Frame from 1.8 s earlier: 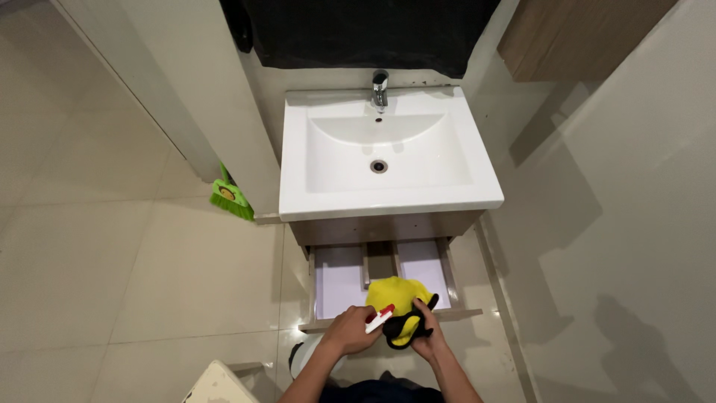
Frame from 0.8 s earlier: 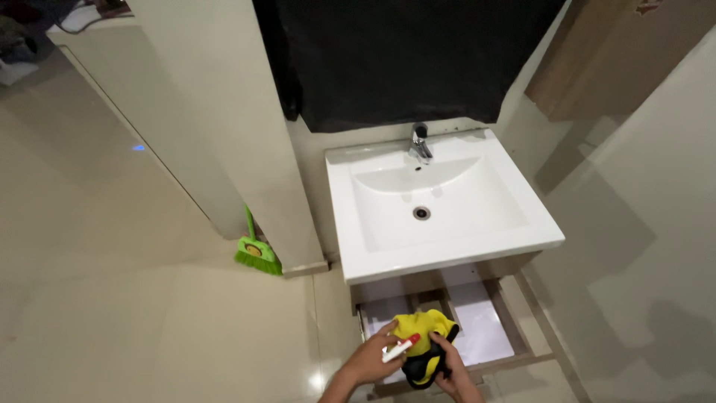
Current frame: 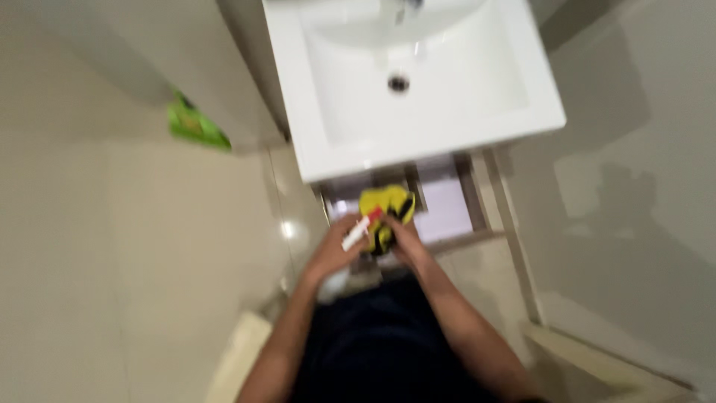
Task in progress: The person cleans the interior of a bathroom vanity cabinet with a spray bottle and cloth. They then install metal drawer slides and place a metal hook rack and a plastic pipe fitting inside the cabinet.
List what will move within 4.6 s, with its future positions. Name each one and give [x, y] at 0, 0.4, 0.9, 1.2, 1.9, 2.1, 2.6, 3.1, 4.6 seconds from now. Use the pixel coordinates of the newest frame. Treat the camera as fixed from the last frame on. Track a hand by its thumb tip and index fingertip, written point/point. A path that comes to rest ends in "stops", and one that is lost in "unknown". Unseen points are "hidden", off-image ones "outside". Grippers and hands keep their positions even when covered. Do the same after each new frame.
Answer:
white spray bottle with red nozzle: [356, 234] [324, 257] [310, 292] [300, 294] [270, 279] [267, 279] [264, 274] [265, 274] [258, 274]
yellow and black cloth: [387, 215] [378, 223] [395, 236] [332, 232] [331, 237] [270, 245] [281, 243] [254, 218] [261, 250]
left hand: [370, 239]/[370, 221] [331, 259]/[328, 243] [313, 294]/[310, 280] [304, 294]/[301, 280] [276, 276]/[263, 265] [272, 272]/[256, 265] [268, 270]/[250, 263] [269, 268]/[252, 263] [262, 268]/[244, 262]
right hand: [382, 215]/[382, 204] [379, 223]/[380, 215] [385, 246]/[397, 237] [324, 237]/[338, 239] [323, 250]/[340, 241] [266, 251]/[277, 244] [282, 250]/[291, 244] [260, 231]/[254, 213] [272, 253]/[263, 243]

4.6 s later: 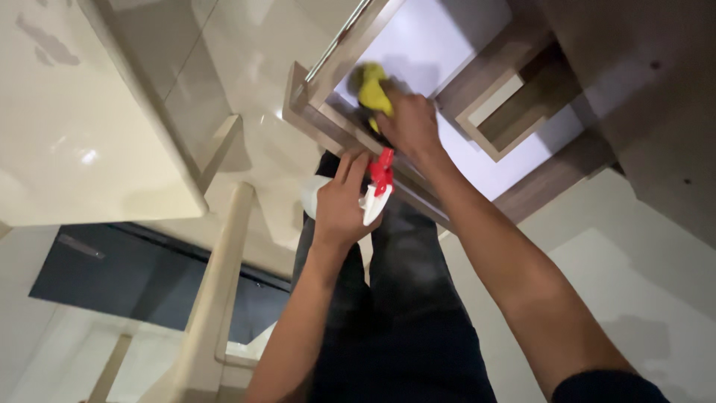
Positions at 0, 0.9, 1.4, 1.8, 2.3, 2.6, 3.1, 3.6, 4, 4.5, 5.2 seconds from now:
white spray bottle with red nozzle: [375, 199] [363, 195] [362, 196] [357, 199] [423, 274] [404, 255] [393, 248] [413, 257] [464, 245] [432, 222] [411, 213]
yellow and black cloth: [373, 92] [381, 122] [480, 195] [462, 186] [546, 157] [505, 146] [493, 144] [488, 213] [507, 192] [507, 171] [532, 168]
left hand: [385, 190]/[372, 152] [373, 180]/[365, 147] [369, 185]/[367, 151] [367, 185]/[366, 154] [432, 266]/[441, 237] [413, 247]/[417, 216] [401, 239]/[410, 208] [420, 250]/[436, 224] [467, 247]/[471, 226] [440, 222]/[441, 199] [417, 212]/[437, 184]
right hand: [382, 116]/[384, 84] [390, 129]/[386, 122] [479, 204]/[480, 200] [463, 197]/[467, 184] [579, 145]/[557, 135] [522, 135]/[508, 126] [532, 121]/[512, 116] [532, 197]/[513, 180] [539, 192]/[514, 176] [534, 174]/[518, 161] [512, 174]/[548, 166]

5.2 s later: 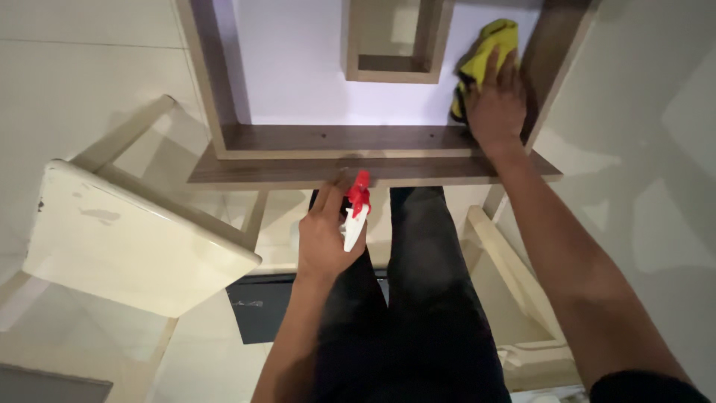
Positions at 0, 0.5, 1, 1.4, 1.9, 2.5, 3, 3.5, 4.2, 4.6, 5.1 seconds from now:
white spray bottle with red nozzle: [354, 223] [348, 226] [344, 224] [348, 228] [433, 172] [405, 237] [378, 224] [363, 215] [366, 207] [395, 224] [292, 263]
yellow and black cloth: [484, 62] [474, 57] [509, 40] [488, 120] [498, 150] [471, 15] outside [429, 32] [488, 11] [522, 78] [437, 116]
left hand: [361, 216]/[354, 180] [355, 221]/[348, 187] [352, 217]/[343, 187] [358, 228]/[351, 197] [428, 183]/[410, 155] [410, 225]/[400, 189] [380, 210]/[363, 181] [365, 204]/[341, 177] [373, 196]/[350, 169] [403, 221]/[391, 185] [300, 250]/[294, 219]
right hand: [471, 84]/[498, 45] [463, 86]/[451, 58] [533, 66]/[535, 58] [494, 133]/[491, 118] [502, 165]/[503, 135] [446, 47]/outside [432, 36]/[439, 14] [432, 56]/[405, 29] [476, 45]/[466, 35] [501, 110]/[503, 99] [437, 110]/[443, 117]

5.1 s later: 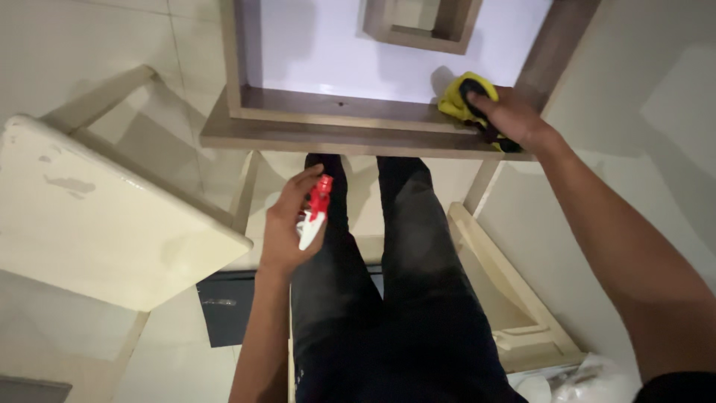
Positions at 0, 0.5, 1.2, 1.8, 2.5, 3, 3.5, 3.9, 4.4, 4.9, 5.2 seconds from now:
white spray bottle with red nozzle: [311, 224] [248, 227] [244, 214] [265, 231] [478, 222] [505, 216] [509, 214] [479, 225] [445, 222] [442, 218] [434, 215]
yellow and black cloth: [470, 101] [252, 104] [426, 135] [296, 147] [598, 131] [661, 42] [610, 81] [521, 85] [529, 79] [438, 3] [485, 19]
left hand: [320, 212]/[320, 178] [257, 214]/[245, 182] [252, 204]/[216, 157] [272, 217]/[245, 180] [481, 215]/[489, 181] [511, 210]/[512, 167] [510, 208]/[513, 169] [479, 215]/[479, 180] [447, 207]/[440, 172] [448, 205]/[445, 170] [443, 201]/[438, 164]
right hand: [473, 94]/[474, 104] [251, 105]/[264, 107] [412, 140]/[423, 131] [294, 163]/[295, 134] [590, 129]/[602, 128] [699, 13]/[655, 24] [609, 70]/[613, 72] [547, 29]/[542, 20] [529, 75]/[535, 53] outside outside

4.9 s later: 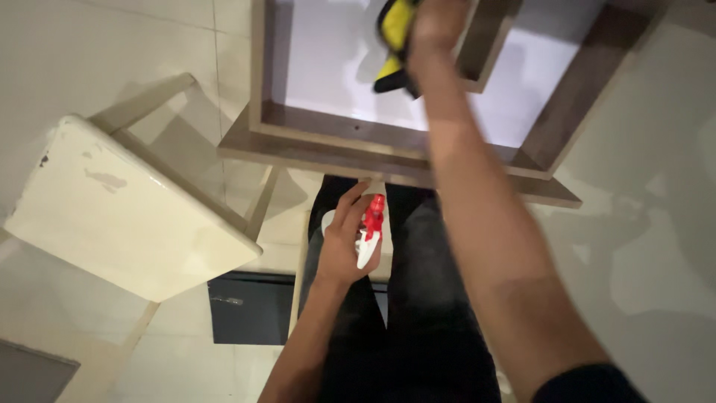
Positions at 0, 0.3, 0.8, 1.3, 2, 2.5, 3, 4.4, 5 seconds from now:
white spray bottle with red nozzle: [367, 243] [357, 239] [354, 231] [341, 244] [344, 262] [490, 350] outside [561, 339] [488, 317]
yellow and black cloth: [396, 36] [442, 56] [481, 88] [499, 79] [499, 65] [539, 231] [627, 300] [584, 281] [499, 232]
left hand: [375, 231]/[374, 196] [369, 226]/[364, 190] [361, 220]/[355, 179] [351, 232]/[347, 198] [351, 249]/[344, 211] [497, 342]/[511, 302] outside/[668, 383] [566, 358]/[559, 321] [494, 336]/[487, 302]
right hand: outside [463, 8]/[450, 26] [460, 71]/[467, 77] [484, 74]/[500, 72] [502, 64]/[513, 60] [591, 198]/[542, 191] [666, 302]/[626, 276] [575, 295]/[563, 274] [498, 248]/[489, 228]

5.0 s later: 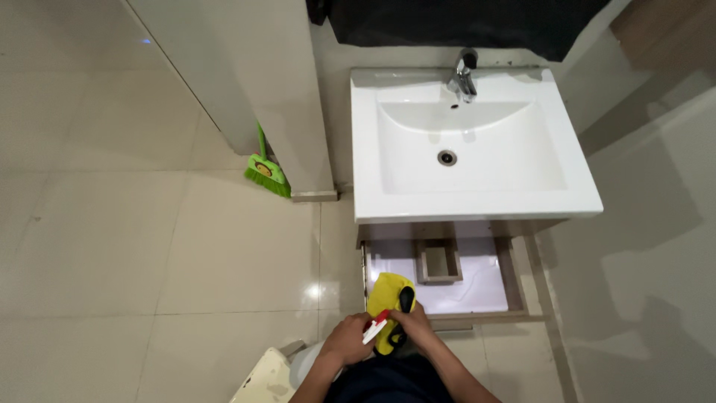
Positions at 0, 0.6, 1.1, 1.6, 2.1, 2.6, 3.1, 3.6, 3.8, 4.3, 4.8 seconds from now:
white spray bottle with red nozzle: [373, 330] [400, 329] [373, 327] [378, 316] [379, 309] [377, 308] [378, 309] [403, 305] [426, 299] [482, 288] [545, 289]
yellow and black cloth: [392, 307] [414, 307] [430, 294] [448, 306] [455, 302] [431, 305] [469, 305] [416, 320] [419, 319] [482, 319] [554, 321]
left hand: [375, 337]/[374, 326] [401, 334]/[399, 322] [372, 330]/[377, 321] [380, 319]/[384, 308] [379, 313]/[386, 302] [377, 311]/[384, 299] [379, 312]/[388, 298] [404, 306]/[413, 293] [427, 300]/[440, 284] [484, 294]/[502, 268] [557, 295]/[563, 266]
right hand: [391, 313]/[390, 308] [414, 313]/[411, 307] [424, 297]/[420, 284] [430, 317]/[431, 309] [435, 310]/[438, 313] [411, 305]/[414, 311] [447, 312]/[451, 306] [406, 326]/[410, 318] [427, 315]/[422, 318] [517, 319]/[491, 303] [571, 325]/[558, 313]

